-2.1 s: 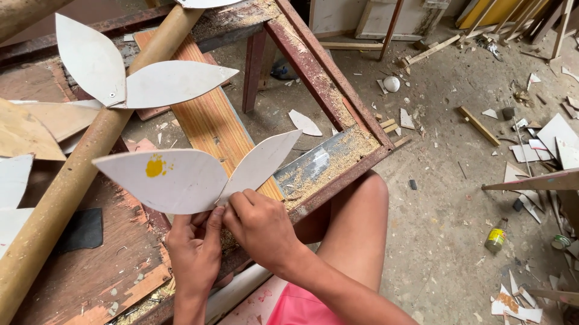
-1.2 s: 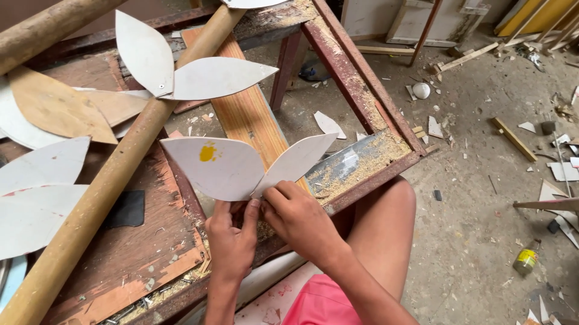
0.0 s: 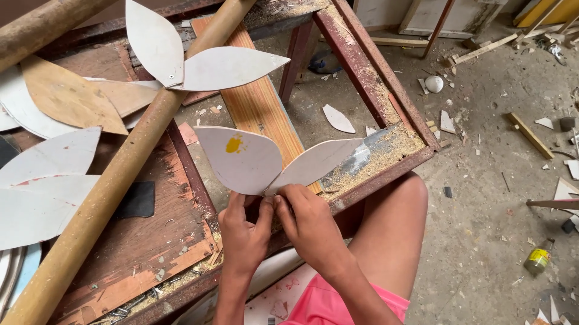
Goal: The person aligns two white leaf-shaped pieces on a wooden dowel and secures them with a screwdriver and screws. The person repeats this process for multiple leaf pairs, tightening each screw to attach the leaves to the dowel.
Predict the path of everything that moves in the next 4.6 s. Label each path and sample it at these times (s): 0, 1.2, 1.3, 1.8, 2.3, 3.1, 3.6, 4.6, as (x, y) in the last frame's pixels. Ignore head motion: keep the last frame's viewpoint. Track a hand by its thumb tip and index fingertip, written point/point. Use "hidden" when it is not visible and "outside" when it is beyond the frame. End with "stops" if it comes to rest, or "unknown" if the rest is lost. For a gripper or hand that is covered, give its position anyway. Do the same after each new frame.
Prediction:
white leaf piece with yellow paint spot: (242, 160) (238, 174) (245, 168) (249, 162) (233, 159) (234, 167) (221, 164) (216, 161)
plain white leaf piece: (315, 162) (310, 158) (310, 159) (311, 156) (306, 154) (318, 156) (308, 146) (298, 150)
left hand: (270, 202)/(261, 184) (266, 200)/(267, 193) (266, 201)/(266, 192) (273, 199)/(270, 187) (271, 199)/(262, 194) (271, 195)/(266, 185) (268, 191)/(259, 180) (262, 193)/(261, 198)
right hand: (278, 202)/(277, 197) (283, 200)/(278, 203) (284, 201)/(279, 204) (287, 204)/(281, 205) (279, 209)/(279, 201) (279, 194)/(282, 208) (281, 195)/(286, 192) (275, 201)/(284, 200)

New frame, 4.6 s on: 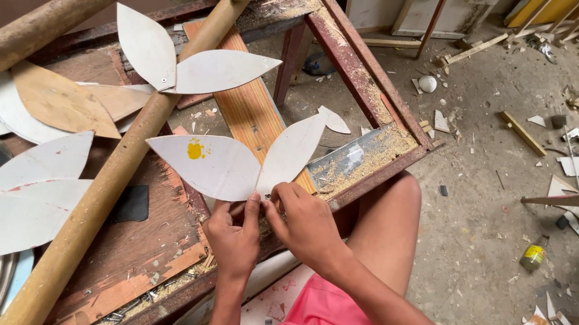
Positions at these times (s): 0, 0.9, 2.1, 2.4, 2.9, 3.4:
white leaf piece with yellow paint spot: (210, 166) (248, 186) (227, 197) (230, 198) (251, 215) (259, 163)
plain white leaf piece: (291, 153) (309, 156) (316, 164) (320, 164) (322, 164) (317, 169)
left hand: (256, 197)/(255, 202) (271, 204)/(275, 197) (259, 199)/(264, 190) (260, 200)/(265, 187) (274, 203)/(274, 186) (274, 205)/(268, 198)
right hand: (269, 206)/(279, 204) (291, 185)/(292, 203) (283, 202)/(275, 210) (287, 203)/(280, 217) (285, 204)/(281, 213) (278, 212)/(280, 218)

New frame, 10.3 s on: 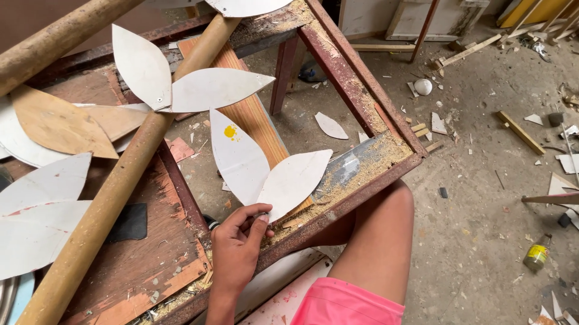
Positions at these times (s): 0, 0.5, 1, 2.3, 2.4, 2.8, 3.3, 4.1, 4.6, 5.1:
white leaf piece with yellow paint spot: (239, 158) (239, 159) (251, 163) (237, 165) (237, 165) (236, 160) (237, 158) (236, 160) (229, 164) (240, 155)
plain white leaf piece: (294, 182) (295, 184) (307, 195) (290, 181) (287, 181) (293, 182) (296, 182) (298, 188) (295, 188) (301, 178)
black-handled screwdriver: hidden hidden (476, 252) (293, 212) (288, 213) (297, 214) (293, 215) (307, 217) (302, 215) (312, 197)
left hand: (266, 222)/(270, 209) (266, 223)/(270, 209) (270, 224)/(265, 202) (266, 227)/(264, 199) (266, 228)/(264, 199) (267, 228)/(264, 199) (269, 227)/(264, 196) (271, 233)/(267, 200) (272, 230)/(262, 199) (281, 226)/(259, 183)

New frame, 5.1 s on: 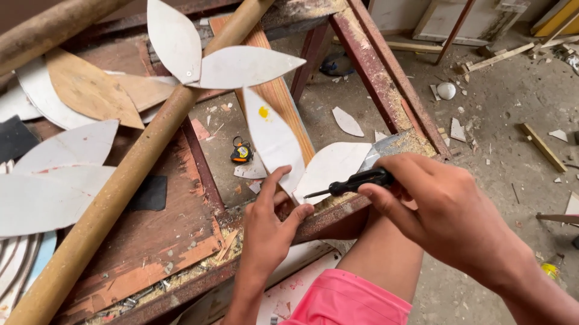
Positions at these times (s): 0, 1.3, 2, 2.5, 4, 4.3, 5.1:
white leaf piece with yellow paint spot: (274, 138) (260, 152) (261, 150) (263, 147) (274, 141) (273, 141) (296, 141)
plain white leaf piece: (333, 167) (324, 158) (323, 155) (324, 157) (311, 182) (311, 193) (331, 190)
black-handled screwdriver: (350, 185) (318, 185) (315, 186) (324, 180) (317, 162) (310, 173) (318, 173)
left hand: (308, 212)/(290, 168) (304, 204)/(297, 178) (302, 204)/(296, 177) (301, 199)/(296, 175) (304, 205)/(294, 179) (305, 207)/(294, 178) (301, 214)/(300, 163)
right hand: (369, 195)/(382, 180) (307, 178)/(340, 174) (326, 200)/(320, 158) (333, 176)/(361, 170) (293, 164)/(345, 156) (321, 184)/(312, 159) (331, 175)/(325, 154)

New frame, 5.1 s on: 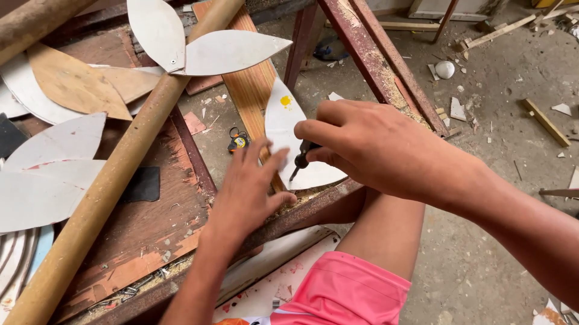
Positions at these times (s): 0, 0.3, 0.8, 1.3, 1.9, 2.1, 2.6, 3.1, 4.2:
white leaf piece with yellow paint spot: (283, 126) (246, 138) (219, 167) (215, 172) (215, 172) (216, 175) (218, 173) (215, 174) (238, 159)
plain white leaf piece: (321, 175) (316, 127) (309, 139) (309, 138) (309, 134) (312, 138) (307, 141) (293, 177) (329, 126)
black-handled screwdriver: (303, 157) (306, 165) (301, 172) hidden hidden hidden (309, 175) (283, 185) hidden
left hand: (291, 201)/(288, 149) (297, 206)/(302, 136) (308, 206)/(295, 149) (300, 195)/(295, 162) (304, 192)/(290, 160) (292, 184)/(291, 164) (309, 197)/(299, 156) (313, 195)/(295, 161) (302, 185)/(306, 191)
right hand: (316, 159)/(310, 137) (329, 168)/(310, 151) (338, 178)/(308, 157) (293, 189)/(324, 174) (308, 174)/(328, 172) (319, 180)/(344, 191) (314, 169)/(322, 173) (251, 155)/(309, 188) (293, 137)/(288, 169)

